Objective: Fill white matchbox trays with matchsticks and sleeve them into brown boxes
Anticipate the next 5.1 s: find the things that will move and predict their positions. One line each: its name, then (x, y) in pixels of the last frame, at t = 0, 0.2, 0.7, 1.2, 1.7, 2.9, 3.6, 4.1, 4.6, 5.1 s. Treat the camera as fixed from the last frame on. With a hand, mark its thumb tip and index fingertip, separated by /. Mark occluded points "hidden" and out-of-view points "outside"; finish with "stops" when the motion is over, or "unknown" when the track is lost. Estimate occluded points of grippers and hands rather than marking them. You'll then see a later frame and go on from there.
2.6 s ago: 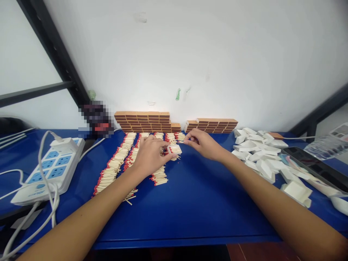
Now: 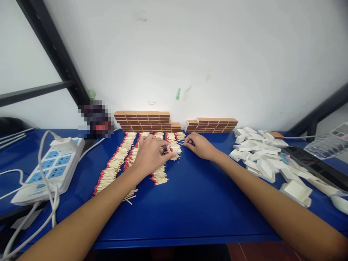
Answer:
red-tipped matchstick: hidden hidden (185, 159) (185, 159) (185, 159) (183, 160) (189, 153) hidden hidden hidden
right hand: (185, 143)/(187, 145) (185, 142)/(186, 144) (184, 140)/(184, 141) (185, 141)/(186, 142) (187, 143)/(187, 144) (183, 158)/(186, 157) (192, 152)/(192, 153) (186, 143)/(185, 145) (186, 143)/(186, 143) (187, 140)/(188, 142)

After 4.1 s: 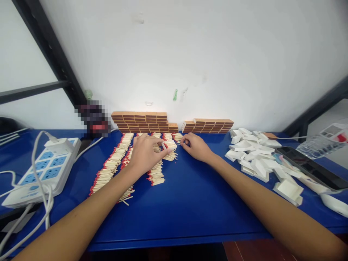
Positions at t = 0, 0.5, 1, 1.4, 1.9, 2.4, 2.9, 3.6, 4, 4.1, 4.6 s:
right hand: (183, 144)/(182, 145) (183, 143)/(183, 144) (184, 140)/(184, 142) (180, 139)/(180, 142) (184, 140)/(185, 143) (179, 140)/(178, 142) (182, 141)/(179, 141) (182, 140)/(183, 141) (178, 141)/(178, 143) (181, 139)/(179, 140) (180, 141)/(176, 140)

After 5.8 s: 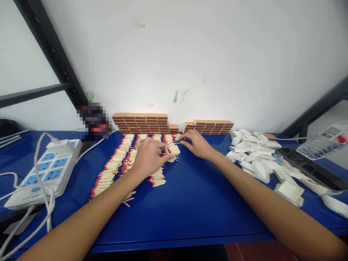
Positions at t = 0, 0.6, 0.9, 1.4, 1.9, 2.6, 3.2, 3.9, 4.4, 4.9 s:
white matchbox tray: (173, 150) (172, 149) (172, 149) (173, 149) (175, 149) (177, 153) (178, 155) (178, 155) (179, 157) (179, 158)
left hand: (174, 153)/(168, 150) (174, 152)/(167, 150) (174, 152)/(167, 150) (174, 153)/(169, 149) (177, 153)/(173, 150) (179, 158)/(179, 150) (180, 160)/(180, 153) (179, 161)/(179, 154) (180, 164)/(179, 158) (180, 164)/(179, 158)
right hand: (181, 141)/(179, 141) (181, 143)/(180, 144) (181, 143)/(180, 144) (173, 148)/(174, 148) (174, 149)/(175, 147) (175, 153)/(176, 153) (174, 154)/(175, 155) (176, 150)/(178, 155) (176, 154)/(179, 158) (176, 158)/(179, 159)

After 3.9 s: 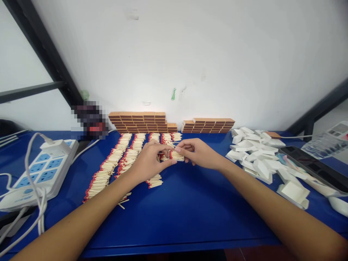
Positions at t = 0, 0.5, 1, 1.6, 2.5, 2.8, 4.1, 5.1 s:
white matchbox tray: (176, 155) (177, 158) (176, 158) (177, 159) (177, 161) (177, 159) (168, 146) (172, 148)
brown matchbox sleeve: (172, 125) (172, 125) (172, 125) (172, 125) (172, 125) (172, 125) (179, 143) (181, 144)
left hand: (177, 161)/(176, 154) (177, 164)/(176, 158) (177, 165)/(176, 158) (177, 166)/(177, 157) (178, 169)/(175, 163) (177, 168)/(174, 159) (171, 153)/(164, 145) (173, 156)/(175, 144)
right hand: (173, 150)/(176, 155) (173, 154)/(177, 158) (173, 158)/(176, 159) (174, 158)/(176, 159) (174, 161)/(176, 162) (176, 142)/(180, 147) (181, 138)/(188, 148) (183, 137)/(185, 147)

